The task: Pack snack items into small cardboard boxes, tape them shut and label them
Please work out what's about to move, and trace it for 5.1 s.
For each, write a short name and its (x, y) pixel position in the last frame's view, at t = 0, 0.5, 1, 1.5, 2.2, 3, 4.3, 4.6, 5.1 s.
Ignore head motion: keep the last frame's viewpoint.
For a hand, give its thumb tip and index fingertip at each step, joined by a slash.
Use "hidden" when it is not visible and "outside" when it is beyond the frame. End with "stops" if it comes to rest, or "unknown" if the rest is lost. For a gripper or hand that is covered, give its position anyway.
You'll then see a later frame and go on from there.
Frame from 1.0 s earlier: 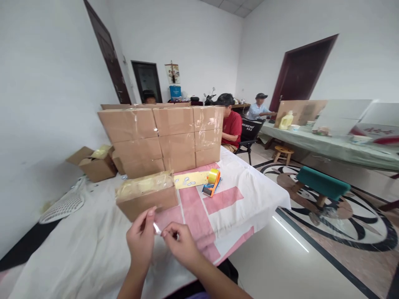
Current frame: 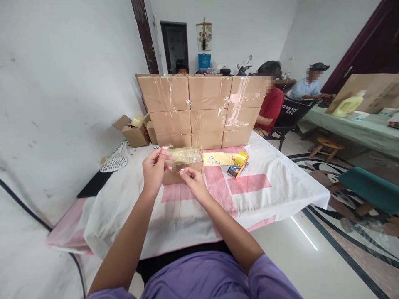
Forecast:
small cardboard box with taped top: (182, 164) (182, 164) (179, 166) (177, 167) (179, 169) (181, 167) hidden (182, 152) (181, 147)
strip of clear tape: (175, 161) (182, 154) (184, 154) (183, 154) (186, 154) (181, 155) hidden hidden hidden
left hand: (165, 149)/(169, 148) (175, 147)/(173, 141) (179, 145)/(176, 138) (181, 153)/(176, 143) unknown
right hand: (180, 170)/(180, 175) (190, 159)/(189, 151) (192, 161)/(189, 155) (192, 161)/(190, 156) (191, 162)/(191, 156) (192, 162)/(191, 156) (218, 154)/(215, 158) (218, 158)/(215, 161) (217, 153)/(219, 151)

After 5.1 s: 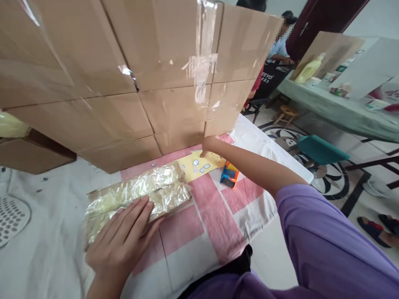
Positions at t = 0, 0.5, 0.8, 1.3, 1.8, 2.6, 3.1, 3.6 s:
small cardboard box with taped top: (140, 202) (117, 212) (117, 212) (122, 224) (209, 154) (254, 119) (249, 118) (249, 118)
small cardboard box with yellow-taped flaps: (31, 148) (31, 148) (31, 148) (31, 148) (31, 148) (31, 148) (31, 148) (9, 136)
left hand: (155, 216)/(155, 201) (8, 224)/outside (11, 161)/(16, 160) (105, 201)/(116, 193) (141, 185)/(144, 192) (172, 190)/(174, 196) (47, 159)/(29, 158) (41, 141)/(15, 138)
right hand: (200, 153)/(202, 150) (196, 152)/(200, 159) (178, 162)/(173, 164) (189, 247)/(186, 177) unknown

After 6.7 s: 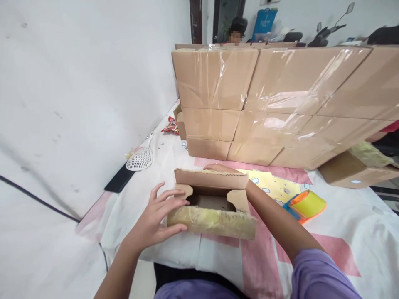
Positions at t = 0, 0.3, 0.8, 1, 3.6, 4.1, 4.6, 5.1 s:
small cardboard box with yellow-taped flaps: (211, 204) (214, 221) (218, 218) (220, 216) (221, 203) (221, 203) (221, 203) (218, 199)
green drink carton: hidden hidden (269, 142) (295, 157) (216, 201) stops
left hand: (185, 226)/(187, 206) (182, 242)/(184, 241) (181, 249)/(194, 221) (183, 246)/(194, 219) unknown

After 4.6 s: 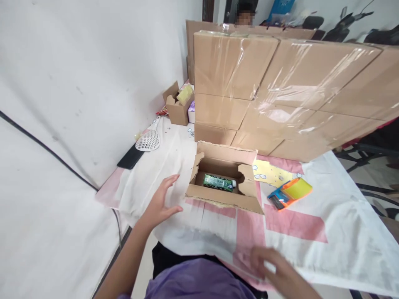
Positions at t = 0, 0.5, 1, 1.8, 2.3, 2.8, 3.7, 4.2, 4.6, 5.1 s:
orange and blue tape dispenser: (290, 194) (290, 194) (288, 193) (286, 191) (285, 191) (282, 187) (281, 188) (272, 190) (266, 190) (259, 191)
left hand: (181, 206)/(177, 179) (200, 194)/(201, 171) (196, 182)/(199, 176) (205, 170)/(221, 149) (220, 188)/(218, 170) (218, 190)/(218, 171) (219, 190)/(218, 170) (220, 191)/(220, 171) (225, 195)/(222, 171) (228, 192)/(229, 172)
right hand: (259, 231)/(257, 239) (251, 175)/(252, 159) (290, 199)/(296, 196) (296, 200)/(308, 198) (293, 196)/(300, 193) (290, 192)/(297, 190) (294, 193)/(293, 191) (281, 194)/(281, 192) unknown

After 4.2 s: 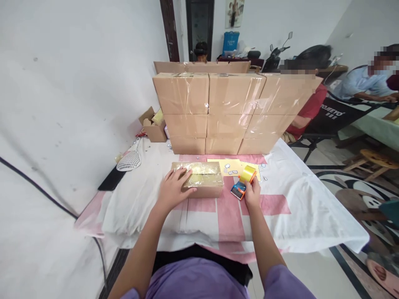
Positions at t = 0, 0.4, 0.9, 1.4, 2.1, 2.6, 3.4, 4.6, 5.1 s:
orange and blue tape dispenser: (244, 182) (241, 183) (236, 185) (236, 188) (240, 191) (236, 190) (236, 191) (244, 192) (242, 191)
left hand: (195, 188)/(192, 172) (200, 191)/(195, 172) (203, 188)/(200, 172) (203, 186)/(199, 169) (232, 210)/(233, 197) (231, 202)/(234, 197) (231, 206)/(234, 205) (229, 209)/(228, 199) (229, 203)/(227, 212)

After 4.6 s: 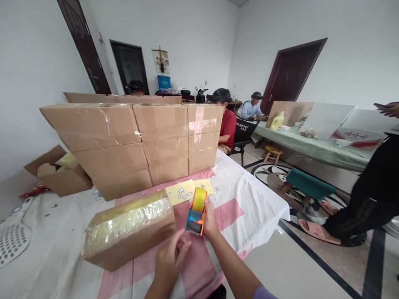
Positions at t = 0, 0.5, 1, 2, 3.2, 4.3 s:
left hand: (187, 240)/(184, 229) (185, 233)/(187, 245) (189, 234)/(187, 246) (185, 240)/(189, 231) (186, 247)/(192, 236) (191, 239)/(190, 245)
right hand: (205, 197)/(197, 198) (200, 205)/(194, 199) (201, 205)/(196, 197) (195, 206)/(190, 201) (198, 204)/(192, 201) (199, 209)/(191, 205)

